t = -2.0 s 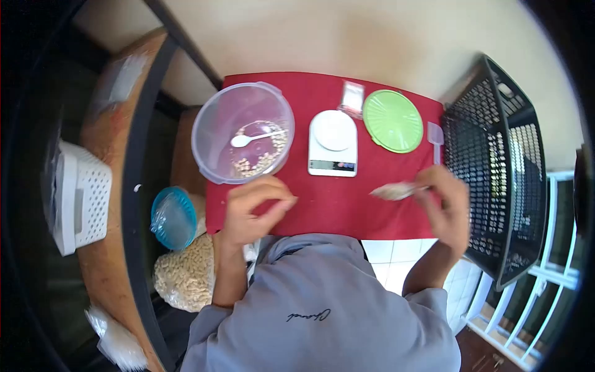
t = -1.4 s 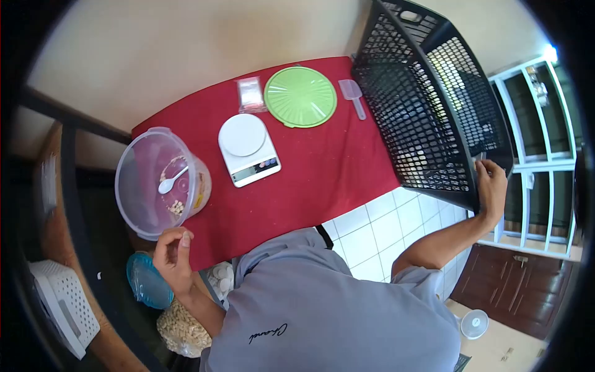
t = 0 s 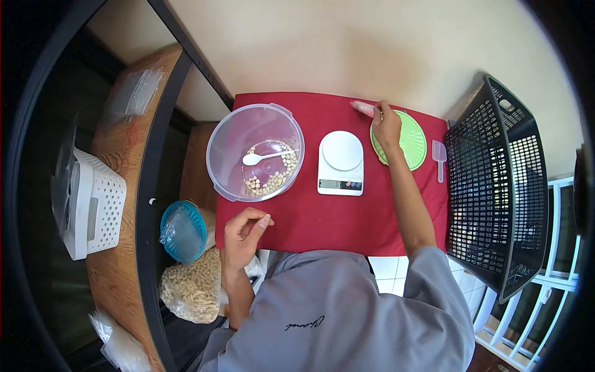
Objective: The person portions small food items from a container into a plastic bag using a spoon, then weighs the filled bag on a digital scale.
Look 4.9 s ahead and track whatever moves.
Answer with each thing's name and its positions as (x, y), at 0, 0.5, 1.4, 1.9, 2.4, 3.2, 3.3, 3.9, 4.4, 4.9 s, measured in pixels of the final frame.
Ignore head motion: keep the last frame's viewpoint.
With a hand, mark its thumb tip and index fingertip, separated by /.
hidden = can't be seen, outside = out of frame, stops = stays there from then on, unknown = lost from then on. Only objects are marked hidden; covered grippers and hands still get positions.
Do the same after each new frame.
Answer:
pack of small zip bags: (364, 109) (313, 195) (291, 207) (284, 200) (301, 192) (354, 116) stops
small clear zip bag: hidden hidden hidden hidden hidden hidden (370, 122) (327, 176) (312, 171) (303, 191)
left hand: (265, 220)/(268, 218) (296, 192)/(294, 152) (281, 203)/(280, 173) (261, 188)/(269, 176) (273, 183)/(282, 169) (277, 224)/(283, 208) (280, 225)/(286, 211) (316, 185)/(318, 179) (309, 192)/(306, 190) (302, 206)/(301, 201)
right hand: (377, 109)/(378, 108) (349, 195)/(348, 190) (323, 224)/(307, 211) (322, 226)/(322, 213) (322, 228)/(321, 219) (357, 122)/(357, 118) (370, 122)/(370, 120) (349, 165)/(340, 165) (314, 198)/(319, 183) (309, 195)/(308, 195)

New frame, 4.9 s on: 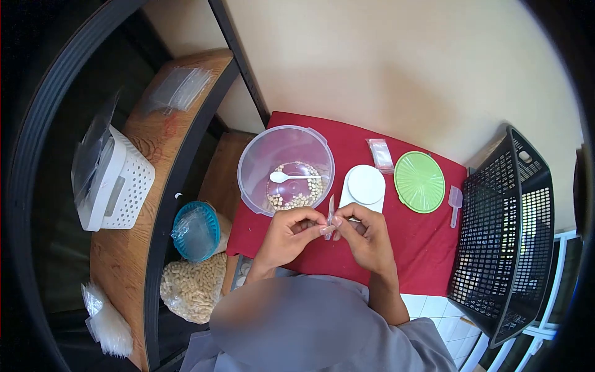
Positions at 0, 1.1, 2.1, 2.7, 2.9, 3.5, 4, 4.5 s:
small clear zip bag: (330, 217) (326, 207) (311, 202) (287, 235) (281, 225) (299, 209) (326, 226) (331, 227)
white plastic spoon: (290, 177) (290, 177) (290, 177) (290, 177) (290, 177) (284, 178) (285, 186) (280, 183)
round translucent plastic container: (286, 171) (286, 171) (286, 171) (286, 171) (286, 171) (286, 171) (302, 191) (304, 193)
left hand: (326, 230)/(326, 225) (317, 209)/(315, 207) (305, 220)/(301, 215) (304, 247)/(305, 211) (299, 237)/(299, 214) (306, 210)/(296, 204) (335, 250)/(324, 243) (339, 248)/(328, 243)
right hand: (335, 221)/(333, 221) (331, 207)/(339, 207) (327, 204)/(324, 192) (297, 229)/(291, 224) (295, 218)/(287, 210) (302, 181)/(298, 174) (296, 183)/(295, 183) (312, 187)/(313, 185)

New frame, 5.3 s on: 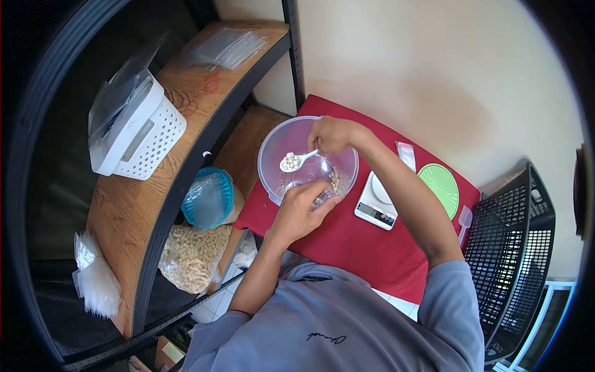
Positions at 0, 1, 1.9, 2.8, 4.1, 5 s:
small clear zip bag: (321, 193) (305, 173) (304, 161) (299, 163) (301, 183) (283, 172)
white plastic spoon: (301, 158) (318, 153) (312, 149) (309, 145) hidden (308, 178)
left hand: (337, 199)/(329, 191) (316, 174)/(301, 147) (321, 166)/(306, 136) (321, 163)/(314, 157) (318, 180)/(310, 175) (290, 164)/(283, 149)
right hand: (325, 149)/(311, 149) (349, 135)/(334, 138) (330, 144)/(314, 145) (342, 133)/(325, 132) (319, 155)/(320, 152) (323, 168)/(313, 169)

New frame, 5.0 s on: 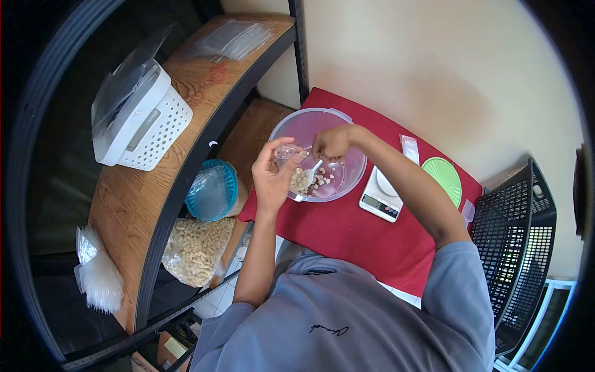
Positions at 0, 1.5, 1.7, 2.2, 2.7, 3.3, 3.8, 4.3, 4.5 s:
small clear zip bag: (291, 162) (315, 150) (315, 149) (307, 150) (308, 151) (299, 150) (291, 153) stops
white plastic spoon: (314, 169) (325, 134) (330, 128) (317, 130) (323, 123) (330, 133) (323, 160) (309, 171) (305, 174)
left hand: (298, 153)/(291, 139) (329, 149)/(318, 127) (331, 148)/(319, 129) (327, 142)/(319, 130) (327, 149)/(321, 147) (304, 140)/(309, 138) (273, 129)/(307, 132) (276, 135)/(296, 133) (281, 138)/(297, 133)
right hand: (329, 159)/(319, 161) (351, 118)/(340, 117) (355, 117)/(345, 117) (338, 121)/(333, 115) (355, 110)/(344, 109) (345, 118)/(338, 117) (314, 150)/(312, 147) (307, 169)/(303, 168) (312, 164)/(308, 165)

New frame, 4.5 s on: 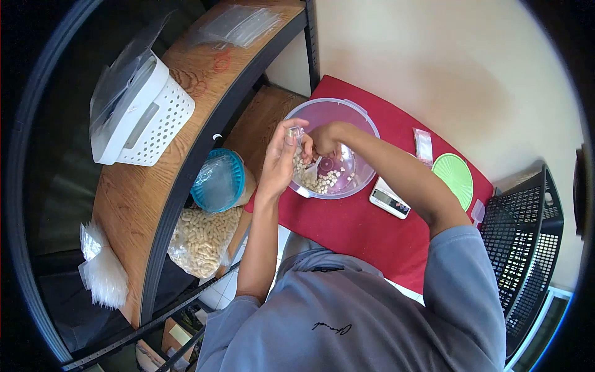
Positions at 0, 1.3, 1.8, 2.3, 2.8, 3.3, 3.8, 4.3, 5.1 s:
small clear zip bag: (296, 146) (331, 141) (332, 138) (334, 135) (323, 133) (311, 150) (329, 166) (416, 156) (413, 173)
white plastic spoon: (314, 166) (355, 120) (361, 114) (359, 112) (373, 90) (335, 179) (349, 181) (371, 183) (371, 183)
left hand: (290, 132)/(307, 126) (351, 148)/(338, 129) (354, 144)/(337, 125) (359, 139)/(341, 119) (336, 131)/(334, 113) (283, 126)/(333, 125) (309, 128)/(354, 156) (306, 153)/(320, 157) (278, 157)/(260, 146)
right hand: (322, 156)/(318, 156) (388, 101)/(372, 103) (395, 91)/(387, 94) (382, 91)/(378, 85) (400, 81)/(394, 72) (343, 163)/(340, 161) (355, 161)/(354, 152) (430, 155)/(432, 154) (440, 183)/(443, 180)

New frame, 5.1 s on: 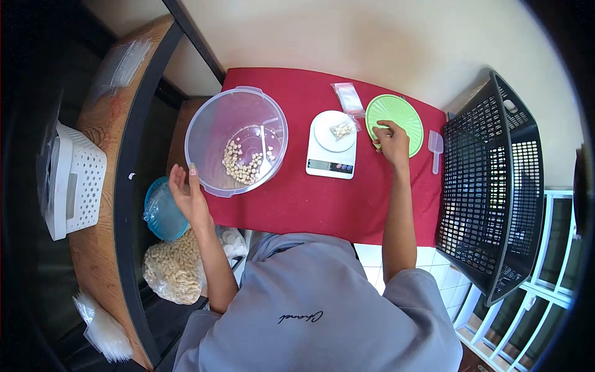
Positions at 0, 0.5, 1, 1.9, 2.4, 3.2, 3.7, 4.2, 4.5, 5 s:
small clear zip bag: (342, 129) (342, 129) (342, 129) (326, 131) (214, 174) (221, 191) (221, 188) (222, 188) (227, 186) (202, 180)
white plastic spoon: (264, 153) (264, 153) (264, 153) (264, 153) (264, 153) (264, 173) (255, 151) (275, 159) (266, 158) (245, 158)
round translucent plastic container: (236, 141) (237, 141) (242, 143) (258, 152) stops
left hand: (192, 169)/(176, 166) (204, 170)/(193, 162) (208, 176)/(197, 162) (226, 170)/(208, 147) (235, 160)/(235, 155) (237, 176)/(233, 170) (237, 173)/(234, 168) (241, 179)/(234, 167) (239, 183)/(217, 167) (221, 181)/(203, 151)
right hand: (375, 129)/(378, 124) (364, 124)/(366, 121) (358, 128)/(360, 127) (352, 126)/(348, 118) (233, 131)/(228, 130) (273, 157)/(274, 152) (280, 145)/(280, 139) (282, 148)/(279, 144) (262, 166)/(260, 164) (270, 138)/(277, 135)

